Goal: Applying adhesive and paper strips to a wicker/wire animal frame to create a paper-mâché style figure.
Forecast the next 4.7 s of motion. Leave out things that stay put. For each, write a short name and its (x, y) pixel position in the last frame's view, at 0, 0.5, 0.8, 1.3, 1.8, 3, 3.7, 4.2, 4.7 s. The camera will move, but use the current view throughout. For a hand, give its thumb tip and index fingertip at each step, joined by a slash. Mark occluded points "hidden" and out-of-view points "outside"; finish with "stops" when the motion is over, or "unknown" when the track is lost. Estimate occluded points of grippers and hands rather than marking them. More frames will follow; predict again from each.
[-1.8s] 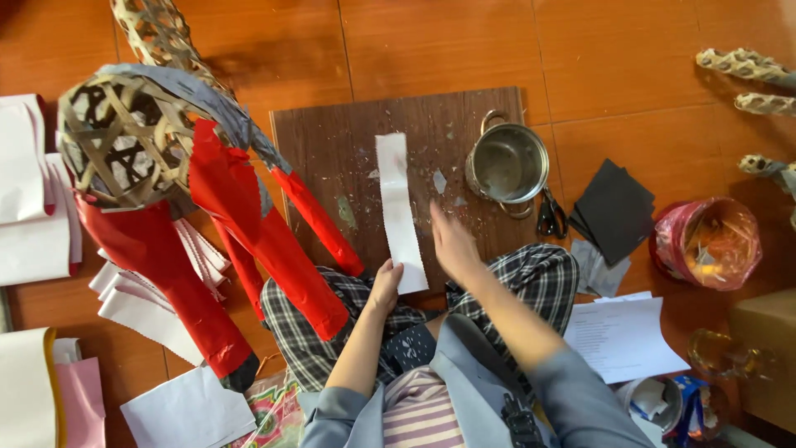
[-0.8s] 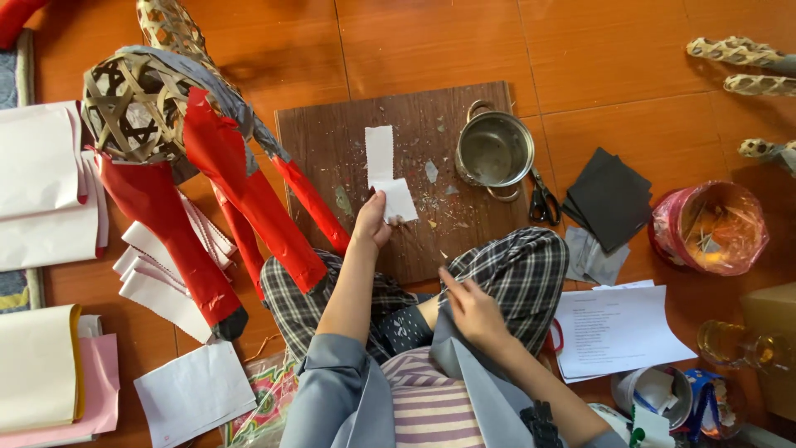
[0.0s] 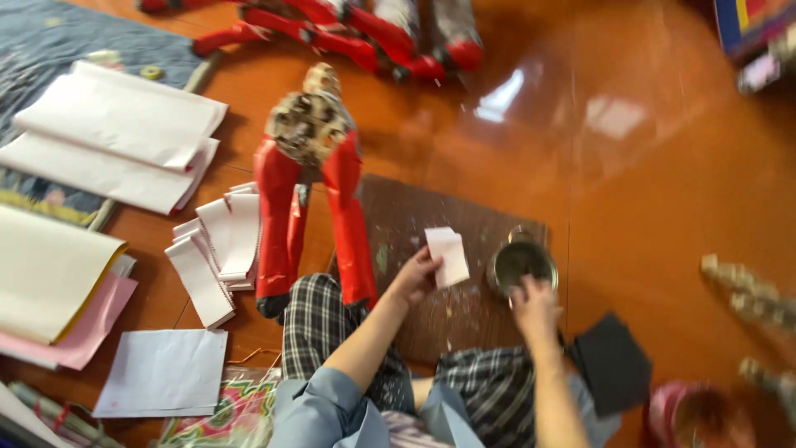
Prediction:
woven bamboo animal frame with red legs: (308, 152) (308, 152) (308, 152) (308, 152) (308, 152) (365, 163) (363, 167) (364, 167) (356, 168)
paper strip with white and red sides: (446, 256) (426, 239) (411, 205) (388, 192) (364, 197) (348, 197) (405, 179) (392, 181) (387, 180)
left hand: (441, 255)/(445, 244) (390, 225)/(399, 212) (347, 211)/(364, 205) (351, 203)/(356, 193) (367, 209)/(387, 210) (353, 204)/(373, 197) (402, 218)/(387, 166) stops
right hand: (513, 290)/(523, 279) (445, 258)/(440, 257) (440, 208)/(437, 204) (387, 201)/(389, 205) (373, 198)/(381, 203) (365, 210)/(377, 211) (414, 180)/(407, 173) (406, 170)/(413, 170) (400, 157)/(393, 163)

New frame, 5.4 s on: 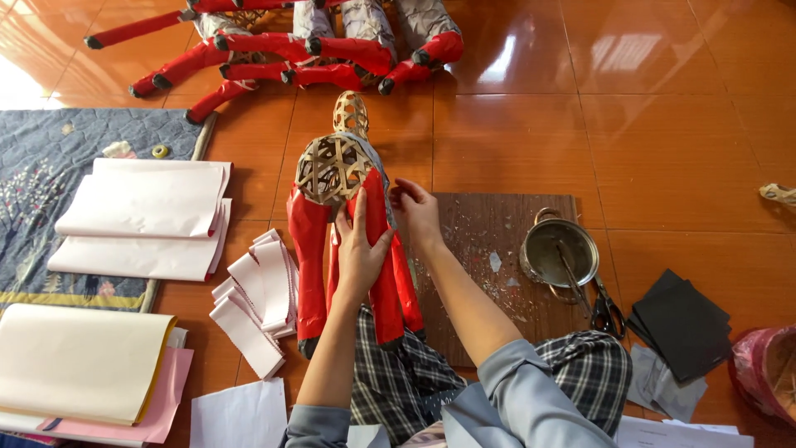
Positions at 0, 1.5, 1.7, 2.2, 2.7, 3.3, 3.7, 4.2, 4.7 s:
left hand: (389, 233)/(357, 190) (383, 242)/(355, 194) (383, 242)/(351, 193) (385, 242)/(348, 194) (390, 245)/(345, 192) (313, 295)/(303, 270) (314, 267)/(287, 245) (284, 215)/(296, 230) (306, 230)/(295, 200)
right hand: (399, 192)/(392, 180) (382, 166)/(382, 166) (374, 192)/(369, 178) (363, 178)/(361, 179) (367, 174)/(359, 182) (389, 299)/(395, 260) (385, 319)/(393, 267) (423, 288)/(423, 255) (577, 289)/(578, 282)

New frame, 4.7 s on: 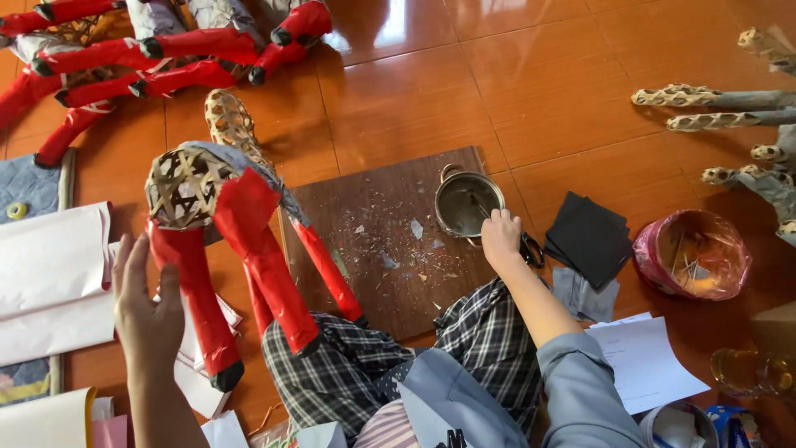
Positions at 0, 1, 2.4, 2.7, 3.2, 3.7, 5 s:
woven bamboo animal frame with red legs: (211, 212) (211, 223) (206, 216) (208, 220) (217, 217) (213, 216) (221, 229)
paper strip with white and red sides: (246, 205) (246, 205) (246, 205) (246, 205) (261, 215) (253, 214) (263, 227)
left hand: (168, 266)/(143, 237) (276, 202)/(262, 178) (283, 200)/(248, 164) (269, 268)/(224, 242) (314, 321)/(294, 295) (316, 318)/(298, 299) (329, 327)/(310, 303)
right hand: (491, 235)/(491, 228) (338, 273)/(333, 263) (435, 243)/(434, 231) (504, 243)/(504, 243) (318, 217)/(302, 218) (272, 200)/(269, 204) (271, 197)/(265, 187)

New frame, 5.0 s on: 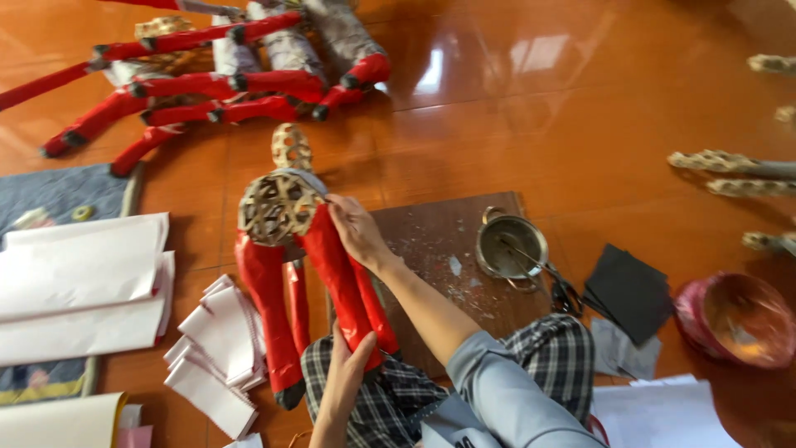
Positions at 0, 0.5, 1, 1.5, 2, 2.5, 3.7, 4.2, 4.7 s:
woven bamboo animal frame with red legs: (286, 230) (291, 206) (300, 207) (301, 207) (302, 199) (304, 203) (302, 211) stops
paper strip with white and red sides: (321, 233) (324, 210) (334, 208) (331, 209) (331, 207) (333, 208) stops
left hand: (371, 332)/(353, 310) (274, 345)/(302, 321) (309, 339)/(301, 312) (278, 232)/(250, 214) (260, 170)/(254, 164) (277, 162)/(274, 167) (279, 183)/(274, 177) (277, 184)/(266, 179) (278, 188)/(258, 178)
right hand: (333, 206)/(325, 198) (381, 281)/(373, 259) (374, 327)/(372, 268) (331, 271)/(348, 221) (331, 272)/(354, 219) (337, 271)/(353, 221) (346, 271)/(362, 224) stops

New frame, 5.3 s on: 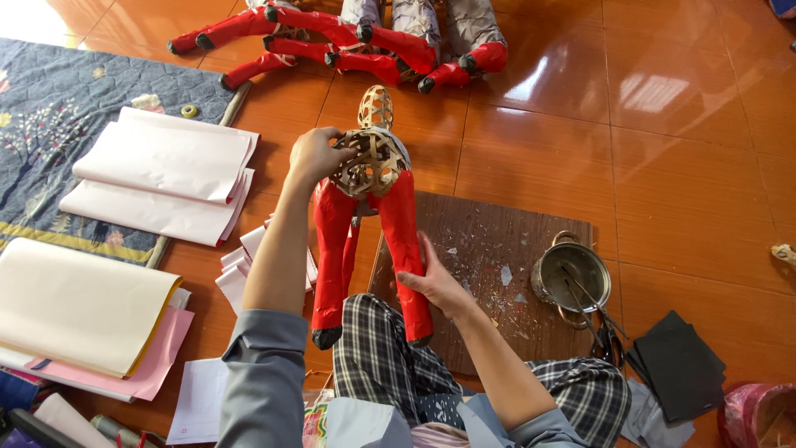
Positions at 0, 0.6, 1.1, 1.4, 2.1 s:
woven bamboo animal frame with red legs: (367, 187) (425, 212) (480, 203) (479, 214) (471, 239)
left hand: (353, 155)/(341, 140) (417, 228)/(402, 189) (447, 265)/(448, 239) (444, 275)/(449, 249) (420, 267)/(431, 265)
right hand: (401, 274)/(422, 234) (434, 355)/(444, 296) (468, 285)/(487, 262) (470, 285)/(483, 267) (494, 292)/(486, 283)

